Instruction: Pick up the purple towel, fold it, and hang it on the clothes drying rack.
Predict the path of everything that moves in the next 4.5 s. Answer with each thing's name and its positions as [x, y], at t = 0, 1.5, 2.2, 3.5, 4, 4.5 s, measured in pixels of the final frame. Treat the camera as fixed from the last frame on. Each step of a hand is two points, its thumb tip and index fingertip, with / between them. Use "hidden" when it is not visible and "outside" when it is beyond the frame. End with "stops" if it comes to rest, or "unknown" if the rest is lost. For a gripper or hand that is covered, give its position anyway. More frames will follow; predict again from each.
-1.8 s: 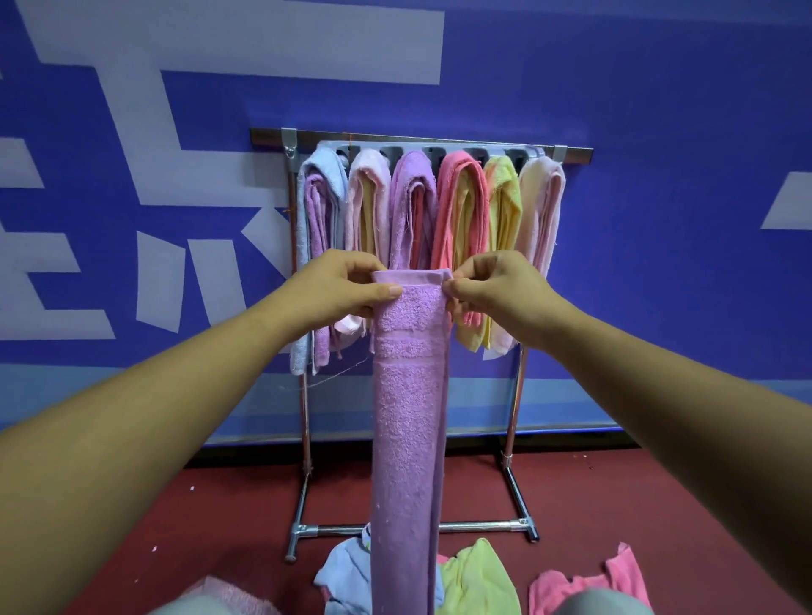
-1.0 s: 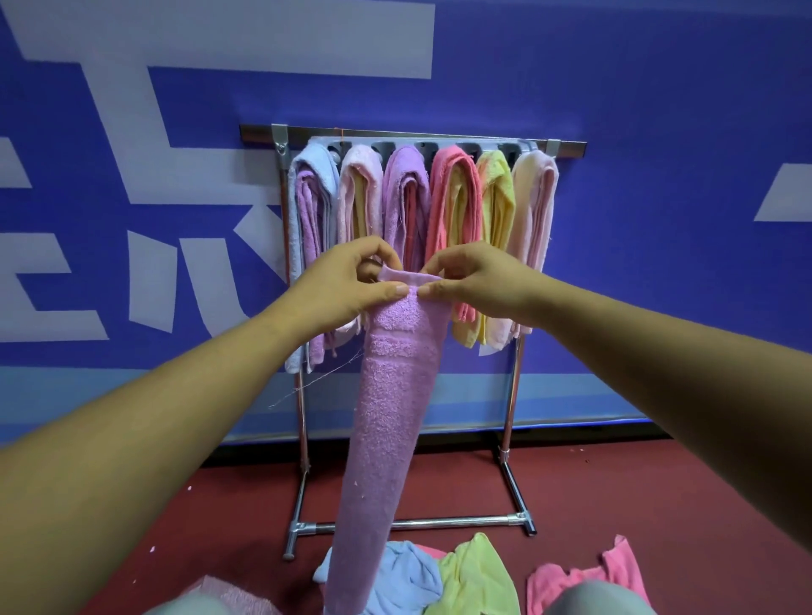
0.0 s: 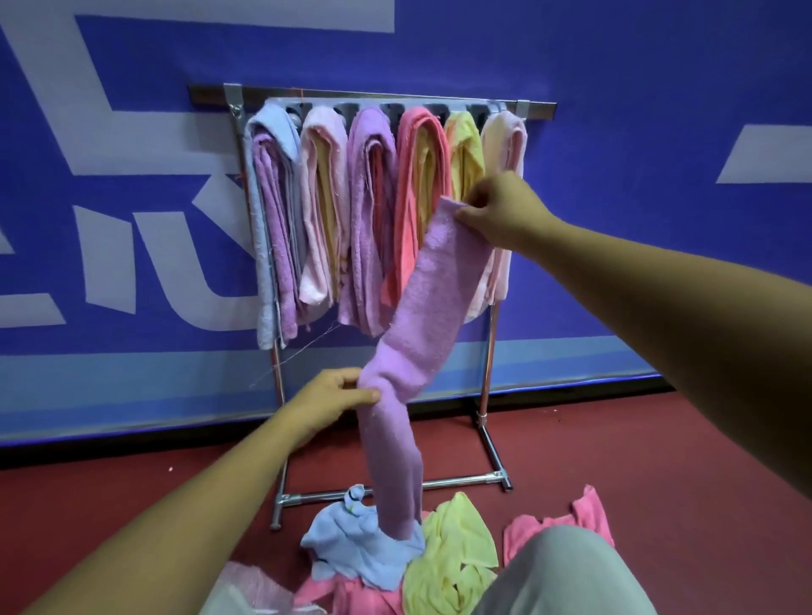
purple towel: [403, 361] [464, 267] [512, 144] [450, 203] [452, 207] [464, 223]
left hand: [384, 401]/[388, 389] [438, 225]/[455, 229] [502, 110]/[504, 112] [451, 105]/[448, 101] [465, 140]/[445, 137] [457, 125]/[462, 118]
right hand: [458, 209]/[471, 224] [477, 231]/[476, 240] [522, 120]/[515, 131] [491, 122]/[490, 123] [486, 140]/[482, 141] [484, 156]/[490, 158]

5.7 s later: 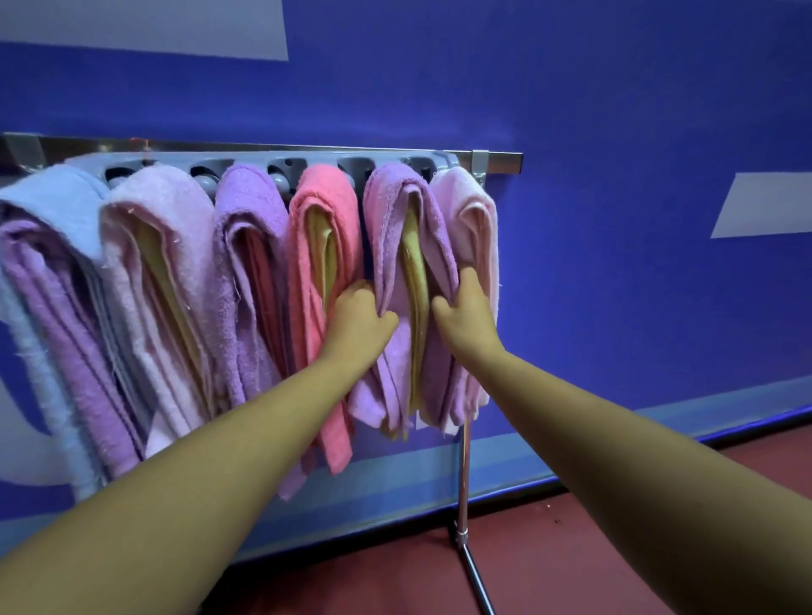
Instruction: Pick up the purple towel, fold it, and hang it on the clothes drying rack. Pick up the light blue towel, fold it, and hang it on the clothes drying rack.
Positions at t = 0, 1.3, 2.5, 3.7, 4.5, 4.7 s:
purple towel: [396, 285] hidden [362, 486] stops
left hand: [385, 317]/[375, 304] outside outside outside outside outside
right hand: [444, 301]/[446, 290] outside outside outside outside outside

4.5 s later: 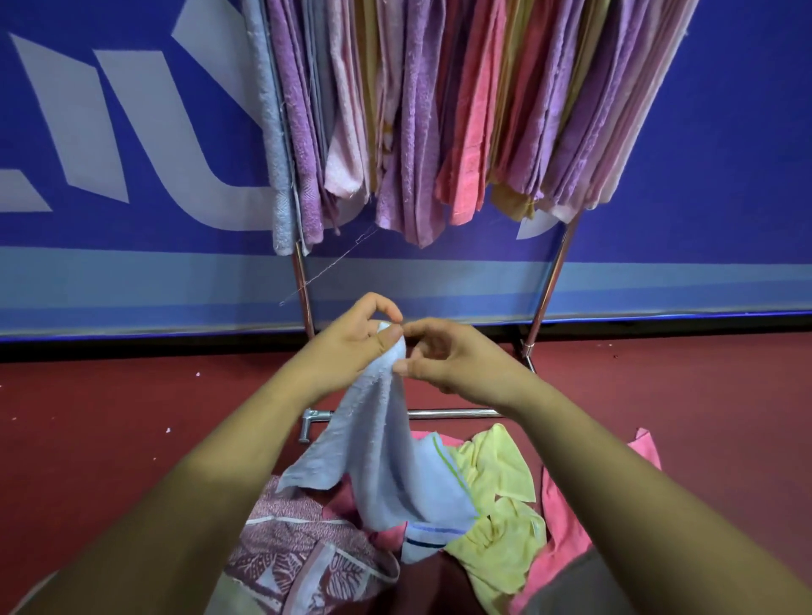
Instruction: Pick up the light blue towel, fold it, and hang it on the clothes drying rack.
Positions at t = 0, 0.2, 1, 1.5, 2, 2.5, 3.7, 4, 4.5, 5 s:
light blue striped towel: [381, 450] [396, 449] [414, 417] [412, 408] [406, 439] [407, 422] [463, 248] [492, 226] [600, 271] [642, 311]
left hand: [405, 329]/[401, 324] [409, 352]/[403, 318] [358, 408]/[368, 407] [392, 334]/[407, 315] [392, 352]/[387, 359] [387, 340]/[376, 350] outside outside outside outside
right hand: [393, 365]/[393, 350] [408, 347]/[428, 354] [483, 288]/[484, 302] [470, 306]/[470, 305] [420, 334]/[415, 347] [431, 335]/[432, 338] outside outside outside outside

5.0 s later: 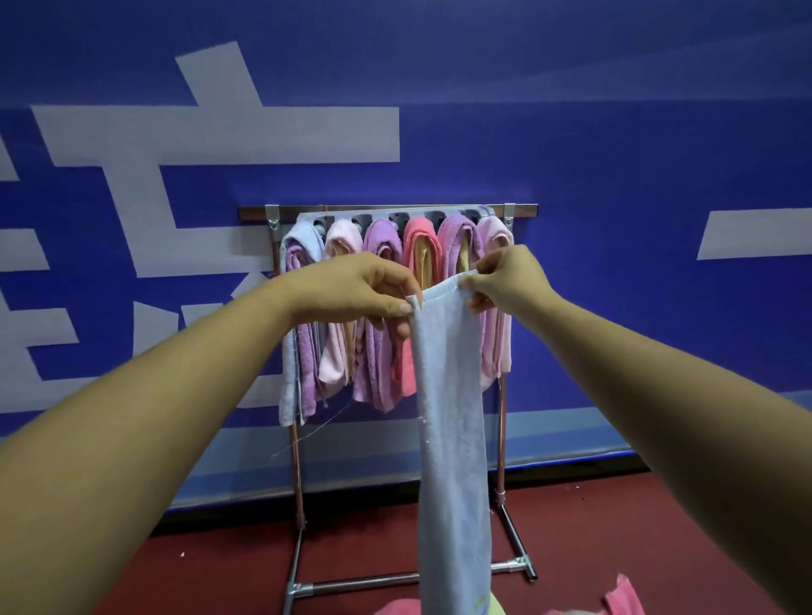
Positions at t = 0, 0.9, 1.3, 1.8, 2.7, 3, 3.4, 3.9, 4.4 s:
light blue striped towel: [452, 444] [406, 455] [414, 456] [393, 447] [411, 426] [424, 411] [373, 393] [407, 401] [423, 371]
left hand: [410, 312]/[422, 313] [403, 288]/[401, 287] [408, 315]/[397, 325] [392, 306]/[383, 307] [397, 382]/[401, 370] [399, 458]/[406, 450] [372, 337]/[383, 338] [397, 316]/[412, 320] [417, 336]/[430, 333]
right hand: [466, 284]/[473, 291] [423, 294]/[413, 295] [414, 303]/[418, 307] [426, 302]/[433, 310] [409, 276]/[424, 280] [439, 253]/[447, 259] [478, 351]/[491, 353] [404, 319]/[405, 343] [456, 326]/[457, 336]

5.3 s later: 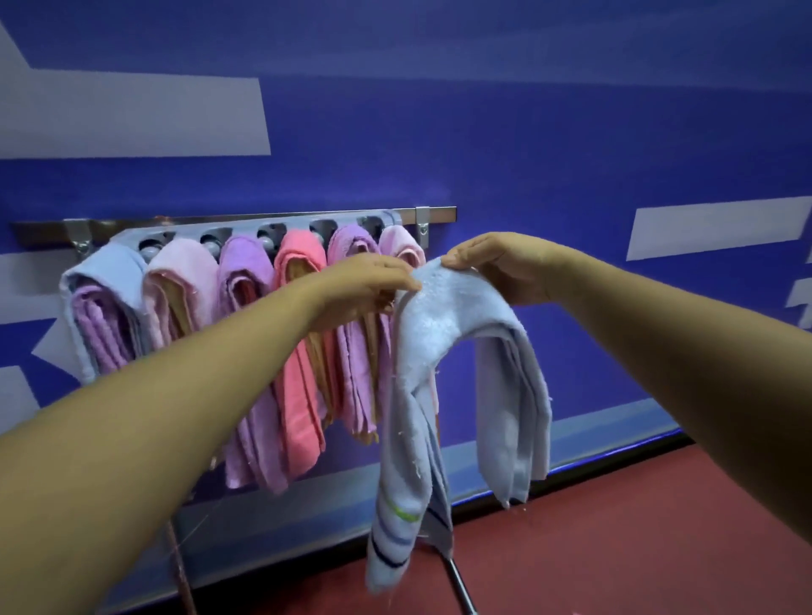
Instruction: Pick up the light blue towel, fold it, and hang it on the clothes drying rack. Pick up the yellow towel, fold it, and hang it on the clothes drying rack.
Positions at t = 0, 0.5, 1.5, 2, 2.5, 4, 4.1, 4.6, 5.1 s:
light blue striped towel: [438, 336] [406, 308] [395, 326] [412, 330] [411, 329] [367, 404] stops
left hand: [422, 290]/[423, 291] [397, 221]/[388, 218] [403, 253]/[413, 241] [417, 297]/[398, 245] [404, 316]/[398, 278] outside outside outside outside
right hand: [448, 268]/[431, 288] [423, 211]/[408, 221] [429, 261]/[413, 242] [426, 267]/[418, 270] [437, 301]/[437, 306] outside outside outside outside

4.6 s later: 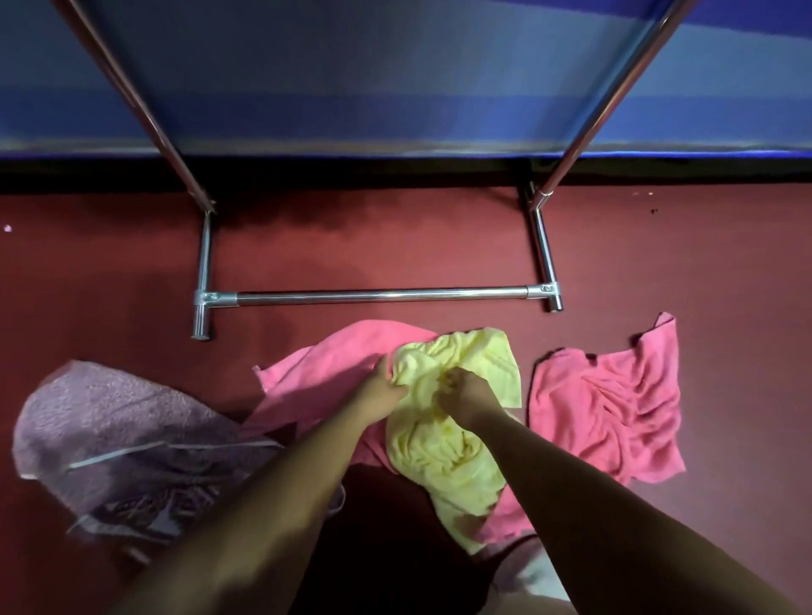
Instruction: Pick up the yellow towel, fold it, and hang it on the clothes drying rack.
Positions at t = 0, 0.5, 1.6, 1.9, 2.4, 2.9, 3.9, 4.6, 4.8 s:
yellow towel: [450, 425] [452, 437] hidden hidden outside [214, 597] hidden hidden hidden
left hand: [406, 389]/[384, 355] [418, 301]/[420, 306] unknown
right hand: [444, 397]/[441, 391] [445, 347]/[450, 344] unknown

